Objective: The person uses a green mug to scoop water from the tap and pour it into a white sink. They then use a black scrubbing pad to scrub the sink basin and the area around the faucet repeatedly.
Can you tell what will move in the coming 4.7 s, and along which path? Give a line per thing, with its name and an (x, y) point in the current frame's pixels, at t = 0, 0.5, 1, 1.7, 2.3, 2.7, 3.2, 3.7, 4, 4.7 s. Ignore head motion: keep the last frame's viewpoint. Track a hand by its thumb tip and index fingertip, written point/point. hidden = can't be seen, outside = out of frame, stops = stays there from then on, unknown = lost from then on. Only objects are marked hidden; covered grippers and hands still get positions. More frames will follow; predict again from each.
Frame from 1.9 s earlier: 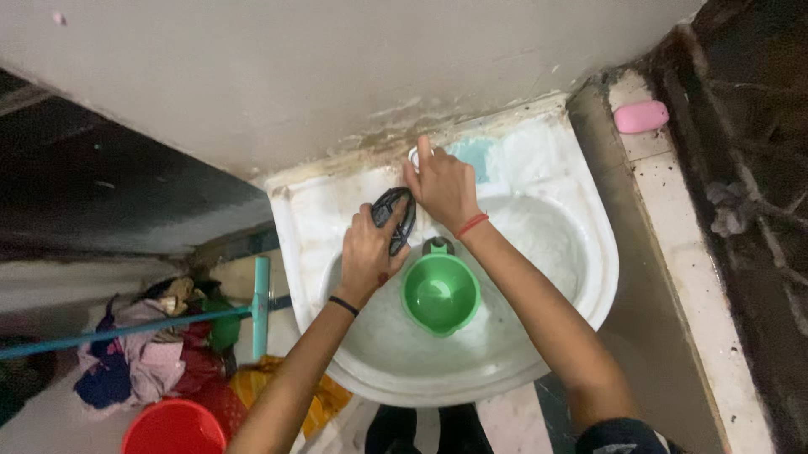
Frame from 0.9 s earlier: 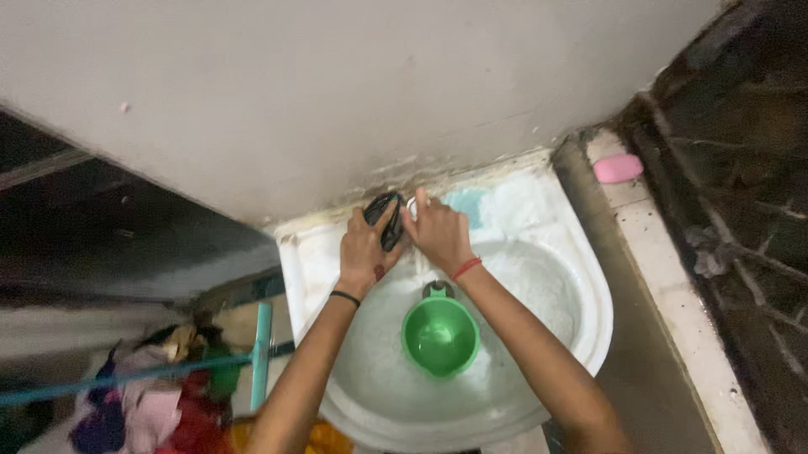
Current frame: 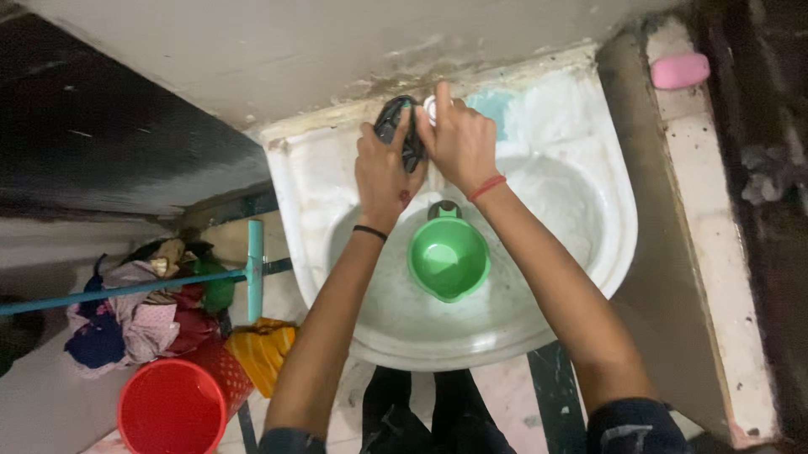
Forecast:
black oval scrub brush with pink bristles: (400, 131) (395, 136) (391, 131) (406, 162) (422, 159) (419, 172) (405, 150) (390, 235) (392, 242) (402, 228)
left hand: (424, 161)/(409, 109) (417, 163)/(408, 108) (417, 166)/(403, 113) (413, 194)/(410, 139) (416, 199)/(417, 141) (413, 205)/(419, 151) (402, 181)/(403, 127) (387, 262)/(403, 214) (386, 256)/(403, 224) (443, 215)/(449, 217)
right hand: (417, 106)/(440, 103) (417, 110)/(439, 103) (414, 115)/(437, 109) (419, 115)/(439, 100) (421, 107)/(443, 94) (420, 107)/(440, 98) (418, 114)/(440, 95) (452, 148)/(477, 119) (420, 107)/(422, 101) (457, 208)/(444, 205)

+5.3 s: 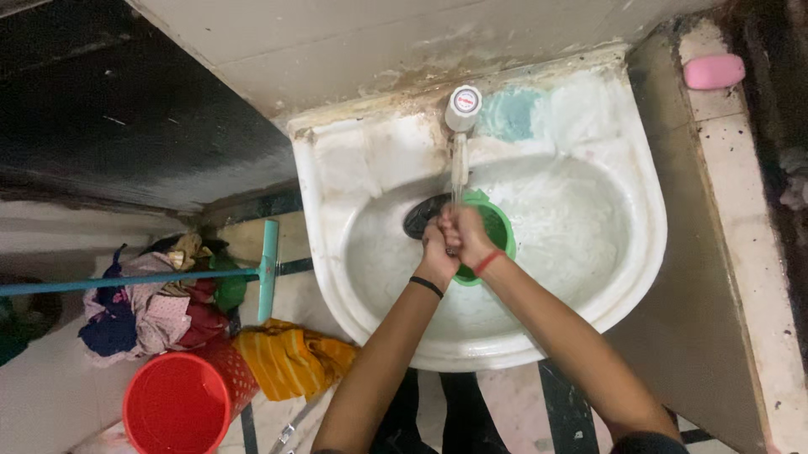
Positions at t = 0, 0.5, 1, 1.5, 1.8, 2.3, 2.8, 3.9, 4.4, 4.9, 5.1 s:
green plastic mug: (486, 238) (486, 238) (473, 238) (466, 239) (456, 225) (443, 261) (489, 108) (343, 149) (341, 234) (371, 320) (392, 346)
left hand: (441, 211)/(448, 215) (456, 212)/(473, 211) (500, 257)/(477, 232) (464, 278)/(479, 268) (455, 266)/(465, 255) (410, 302)/(435, 296) (362, 131)/(362, 95) (300, 131)/(310, 143) (322, 161)/(301, 148) (323, 220)/(292, 207) (327, 257)/(288, 245)
right hand: (447, 215)/(447, 215) (485, 189)/(498, 188) (466, 101)/(456, 95) (464, 107)/(463, 104) (469, 109)/(469, 111) (501, 287)/(482, 222) (531, 131)/(554, 88) (353, 157)/(358, 106) (363, 235)/(358, 223) (387, 308)/(372, 295) (405, 320)/(393, 307)

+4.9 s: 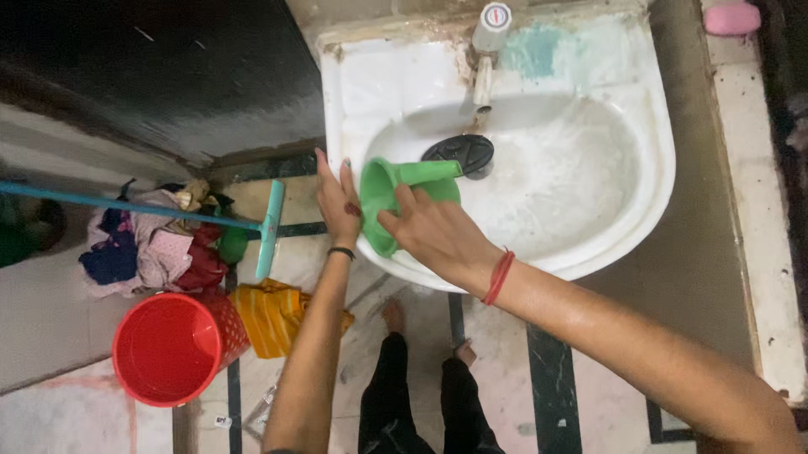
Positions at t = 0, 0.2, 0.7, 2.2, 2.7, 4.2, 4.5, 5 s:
green plastic mug: (404, 202) (420, 216) (419, 230) (525, 273) (599, 253) (654, 318) (679, 243) (575, 179)
white tap knob: (495, 20) (495, 20) (495, 20) (495, 20) (495, 20) (495, 20) (495, 20) (469, 31)
left hand: (346, 165)/(317, 152) (347, 198)/(312, 182) (364, 199)/(353, 172) (448, 265)/(442, 260) (518, 246)/(532, 242) (571, 192)/(566, 192) (513, 145)/(546, 112) (461, 32)/(468, 22)
right hand: (407, 229)/(394, 215) (423, 240)/(413, 226) (423, 253)/(410, 236) (555, 304)/(545, 298) (622, 293)/(591, 280) (706, 314)/(726, 324) (711, 215)/(734, 223) (588, 175)/(601, 160)

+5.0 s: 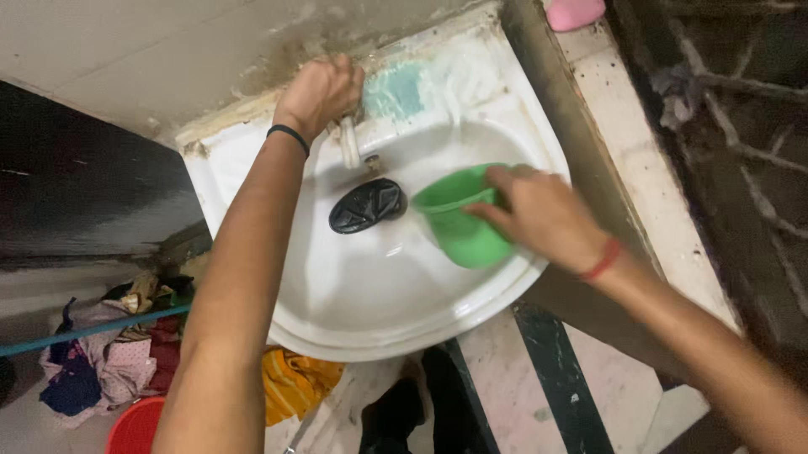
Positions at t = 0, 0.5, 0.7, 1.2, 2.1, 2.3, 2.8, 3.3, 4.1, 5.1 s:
green plastic mug: (465, 214) (388, 197) (389, 196) (391, 195) (386, 202) (386, 202) (386, 205) (392, 224) (537, 79) (610, 275)
white tap knob: (338, 83) (353, 81) (351, 80) (351, 84) (352, 80) (351, 80) (350, 78) (357, 95) (344, 83) (344, 83)
left hand: (335, 83)/(339, 70) (353, 83)/(357, 85) (356, 102)/(353, 97) (355, 97)/(356, 91) (347, 100)/(356, 91) (351, 102)/(356, 92) (347, 102)/(351, 98) (365, 93)/(349, 94) (330, 77)/(355, 76) (520, 210)/(508, 192)
right hand: (473, 211)/(487, 187) (391, 210)/(408, 184) (390, 214)/(406, 189) (395, 220)/(407, 190) (390, 229)/(403, 204) (390, 229)/(403, 204) (391, 230)/(404, 205) (409, 240)/(421, 222) (545, 69)/(570, 36) (638, 286)/(663, 264)

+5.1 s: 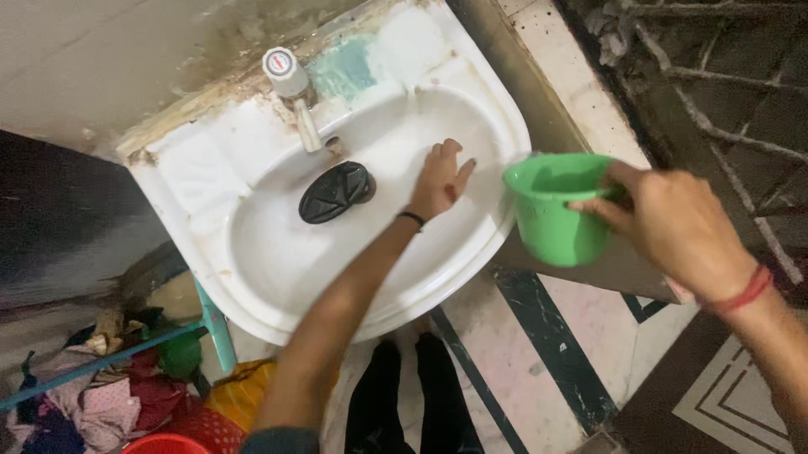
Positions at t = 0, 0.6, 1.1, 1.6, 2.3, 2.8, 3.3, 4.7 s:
green plastic mug: (561, 206) (483, 298) (425, 199) (379, 104) (351, 47) (360, 163) (338, 167) (342, 174)
white tap knob: (282, 67) (282, 67) (282, 67) (282, 67) (282, 67) (268, 56) (277, 46) (280, 36)
left hand: (472, 164)/(457, 149) (450, 260)/(463, 228) (350, 180)/(353, 176) (302, 161)/(308, 159) (264, 141)/(269, 148) (267, 66)/(278, 40) (272, 83)/(283, 73) (292, 43)/(278, 61)
right hand: (586, 210)/(604, 187) (477, 335)/(481, 293) (426, 207)/(433, 177) (374, 125)/(370, 97) (323, 69)/(318, 57) (368, 188)/(365, 149) (348, 189)/(357, 165) (356, 196)/(363, 170)

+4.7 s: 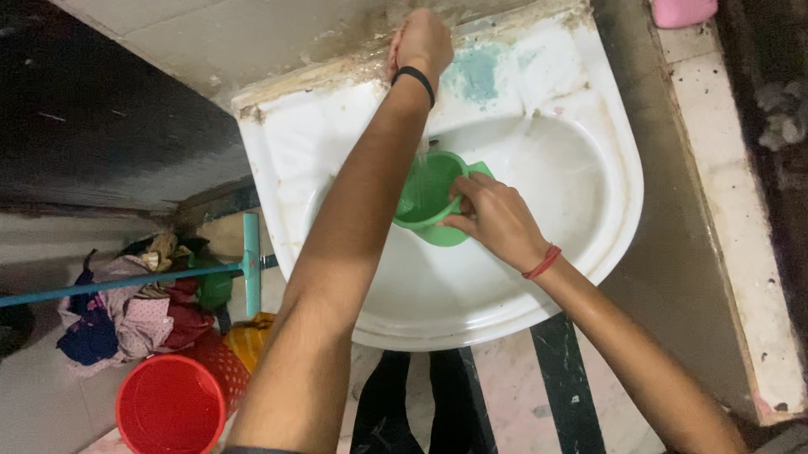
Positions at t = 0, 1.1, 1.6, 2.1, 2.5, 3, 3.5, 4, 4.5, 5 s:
green plastic mug: (436, 197) (460, 278) (512, 240) (554, 240) (535, 185) (579, 154) (493, 211) (302, 173) (248, 126) (239, 126)
black oval scrub brush with pink bristles: (402, 205) (402, 205) (402, 205) (418, 195) (441, 231) (415, 213) (391, 229) (391, 229) (385, 225) (470, 214)
white tap knob: (418, 45) (413, 60) (399, 80) stops
left hand: (419, 51)/(399, 64) (392, 40)/(408, 50) (426, 155)/(467, 143) (427, 218)/(431, 170) (442, 215)/(442, 195) (415, 239)/(415, 179) (446, 274)/(450, 197) (300, 234)/(336, 219) (307, 179)/(296, 124) (359, 130)/(365, 76)
right hand: (443, 222)/(458, 199) (504, 300)/(478, 272) (552, 288)/(548, 247) (599, 261)/(562, 244) (527, 239)/(537, 231) (578, 191)/(560, 177) (514, 257)/(522, 222) (474, 264)/(472, 218) (402, 240)/(380, 201) (488, 233)/(463, 190)

